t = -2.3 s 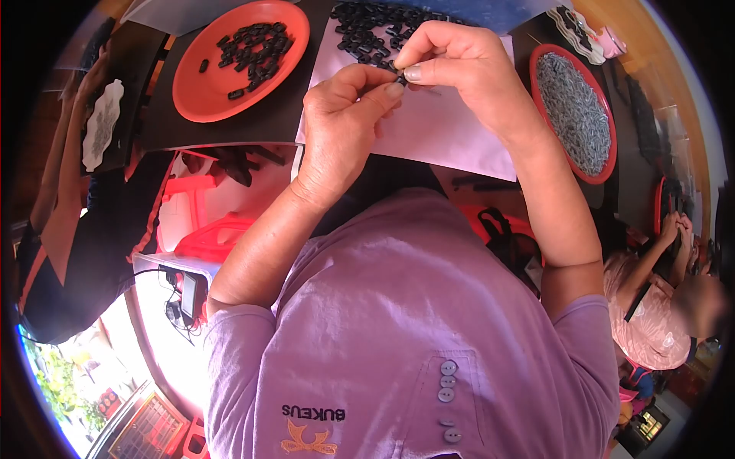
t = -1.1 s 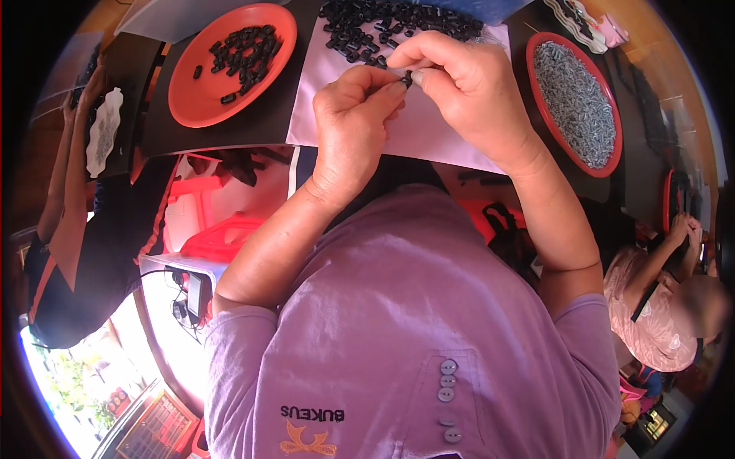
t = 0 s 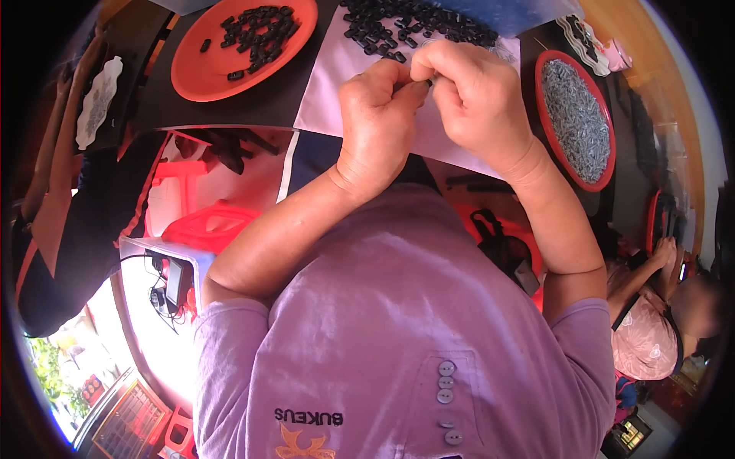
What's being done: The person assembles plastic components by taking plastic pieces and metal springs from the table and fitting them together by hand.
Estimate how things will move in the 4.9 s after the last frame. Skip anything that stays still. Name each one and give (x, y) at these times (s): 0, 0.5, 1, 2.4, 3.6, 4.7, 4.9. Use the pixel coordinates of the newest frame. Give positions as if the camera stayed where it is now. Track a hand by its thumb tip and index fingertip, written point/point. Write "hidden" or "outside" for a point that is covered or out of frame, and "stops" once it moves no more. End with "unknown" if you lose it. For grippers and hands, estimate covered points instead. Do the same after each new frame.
black plastic clip half: hidden hidden hidden hidden (401, 65) (394, 40) (397, 38)
left hand: (422, 85)/(423, 84) (412, 81)/(417, 85) (400, 99)/(413, 96) (490, 54)/(478, 57) (397, 60)/(403, 58) (390, 41)/(397, 37) (387, 34)/(396, 34)
right hand: (444, 74)/(426, 69) (433, 85)/(417, 62) (399, 100)/(414, 84) (503, 69)/(504, 55) (438, 34)/(431, 26) (441, 63)/(433, 57) (441, 58)/(434, 54)

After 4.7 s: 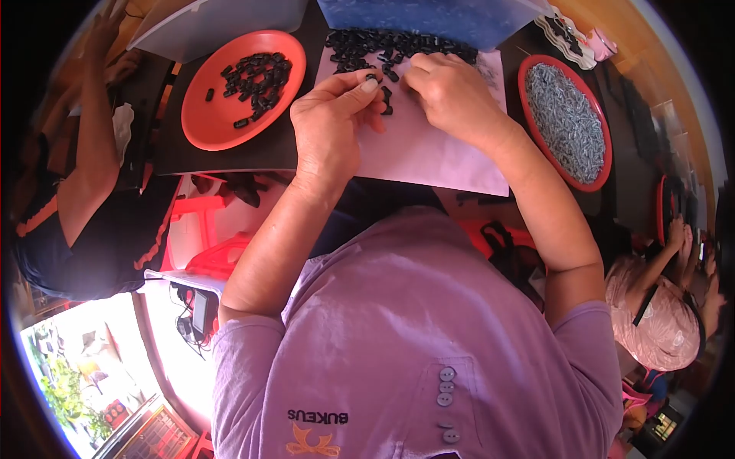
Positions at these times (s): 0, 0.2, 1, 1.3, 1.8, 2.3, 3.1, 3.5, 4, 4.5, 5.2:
black plastic clip half: (373, 78) (375, 77) (384, 79) (380, 77) (373, 74) (383, 83) (387, 92) (387, 91) (393, 96) (395, 100) (398, 104)
black plastic clip half: hidden hidden (399, 75) (400, 76) (402, 78) (405, 81) (391, 87) (391, 82) (396, 91) (397, 96) (398, 100)
left hand: (369, 80)/(376, 75) (365, 75)/(374, 72) (378, 81)/(385, 76) (355, 63)/(364, 62) (366, 74)/(378, 77) (377, 86)/(385, 83) (384, 96)/(391, 95) (385, 94)/(392, 92) (388, 100)/(393, 97) (391, 101)/(395, 102) (395, 107)/(398, 104)
right hand: (423, 90)/(414, 87) (422, 86)/(414, 84) (410, 74)/(398, 61) (359, 126)/(353, 109) (382, 147)/(367, 136) (412, 84)/(403, 74) (398, 84)/(390, 83) (398, 82)/(388, 80) (408, 91)/(402, 89) (409, 87)/(396, 85) (411, 98)/(393, 92)

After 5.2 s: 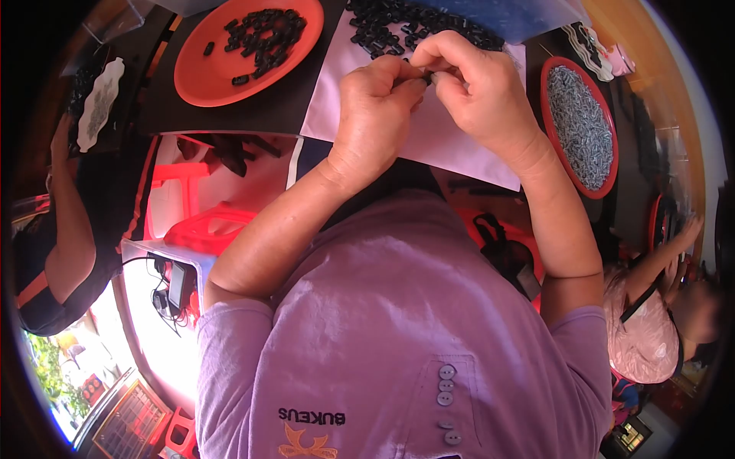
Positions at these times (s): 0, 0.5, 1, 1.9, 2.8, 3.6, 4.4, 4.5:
black plastic clip half: (430, 75) (428, 72) hidden hidden hidden (444, 67) (434, 66) (436, 69)
left hand: (421, 82)/(423, 79) (418, 79)/(421, 81) (412, 80)/(417, 84) (404, 89)/(420, 83) (425, 73)/(432, 71) (423, 71)/(431, 77) (422, 76)/(431, 81) (422, 78)/(431, 83)
right hand: (443, 75)/(427, 64) (435, 74)/(428, 60) (436, 73)/(421, 63) (408, 96)/(419, 75) (436, 84)/(434, 64) (450, 67)/(446, 44) (447, 65)/(443, 47) (448, 68)/(444, 50)

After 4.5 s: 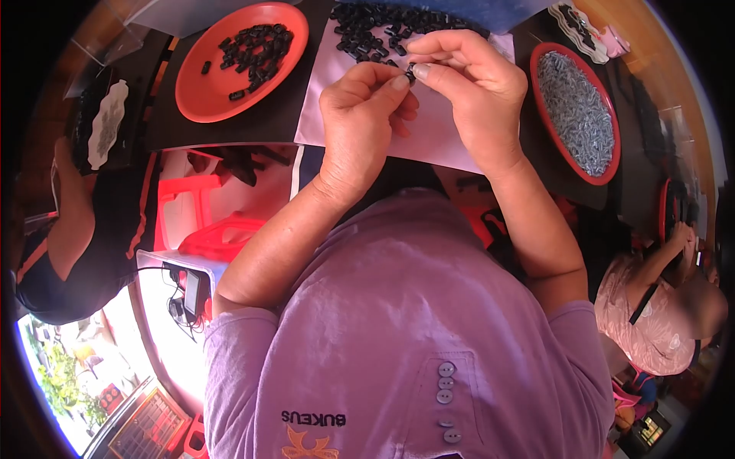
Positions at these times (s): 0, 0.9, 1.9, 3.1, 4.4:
left hand: (401, 77)/(411, 81) (408, 84)/(414, 85) (406, 83)/(412, 85) (403, 86)/(404, 94) (354, 34)/(354, 26)
right hand: (423, 64)/(416, 47) (432, 71)/(409, 57) (430, 75)/(410, 70) (408, 92)/(401, 84) (477, 58)/(466, 43)

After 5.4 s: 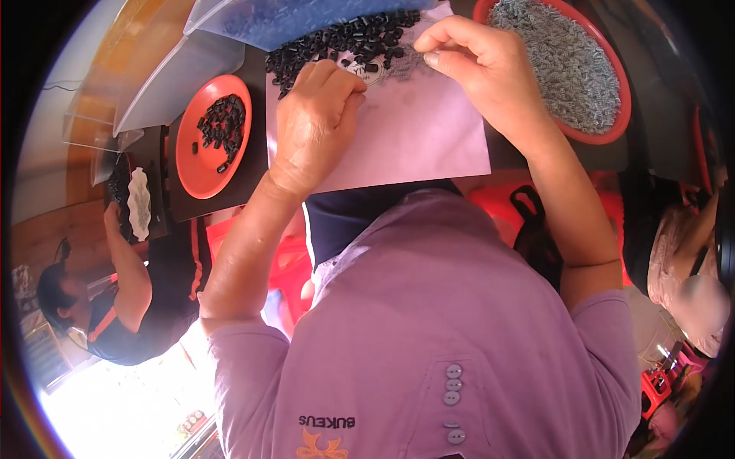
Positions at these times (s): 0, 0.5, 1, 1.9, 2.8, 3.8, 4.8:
small metal spring: (420, 55) (381, 74) (406, 44) hidden hidden hidden hidden
black plastic clip half: (371, 68) (371, 68) (371, 68) (372, 89) (297, 140) (251, 106) (265, 113)
left hand: (358, 98)/(358, 92) (370, 83)/(366, 86) (364, 70)/(369, 59) (369, 94)/(364, 89) (297, 144)/(308, 138) (250, 109)/(269, 99) (263, 116)/(277, 110)
right hand: (434, 55)/(425, 46) (392, 73)/(382, 67) (416, 47)/(410, 39) (389, 81)/(381, 75) (337, 58)/(326, 59) (285, 167)/(287, 162) (294, 175)/(287, 169)

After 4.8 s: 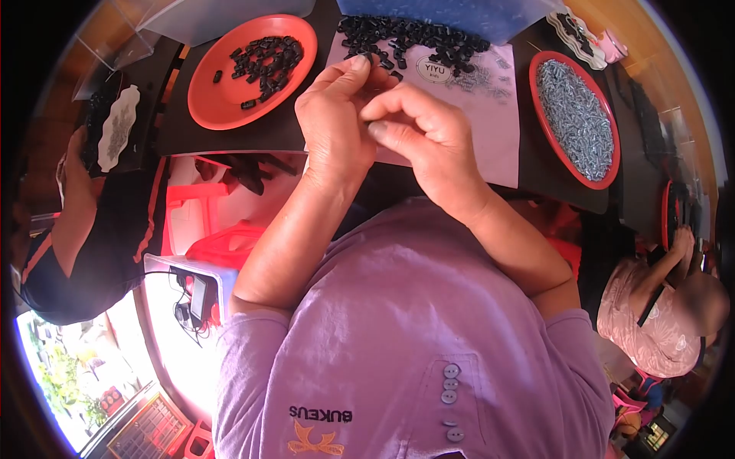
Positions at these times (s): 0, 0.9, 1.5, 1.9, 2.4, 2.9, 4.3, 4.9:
black plastic clip half: (367, 57) (391, 82) (394, 82) (399, 85) (401, 88) (399, 84) hidden hidden
black plastic clip half: hidden (390, 74) (397, 75) (402, 79) (401, 83) (398, 80) hidden hidden
left hand: (357, 60)/(371, 62) (382, 83)/(389, 82) (388, 84)/(395, 85) (394, 89)/(399, 88) (397, 91)/(402, 88) (394, 89)/(399, 89) (437, 84)/(436, 70) (391, 98)/(396, 84)
right hand: (375, 126)/(372, 117) (398, 68)/(389, 71) (410, 72)/(394, 63) (413, 71)/(391, 58) (414, 75)/(394, 66) (401, 88)/(388, 78) (486, 61)/(480, 42) (460, 91)/(445, 80)

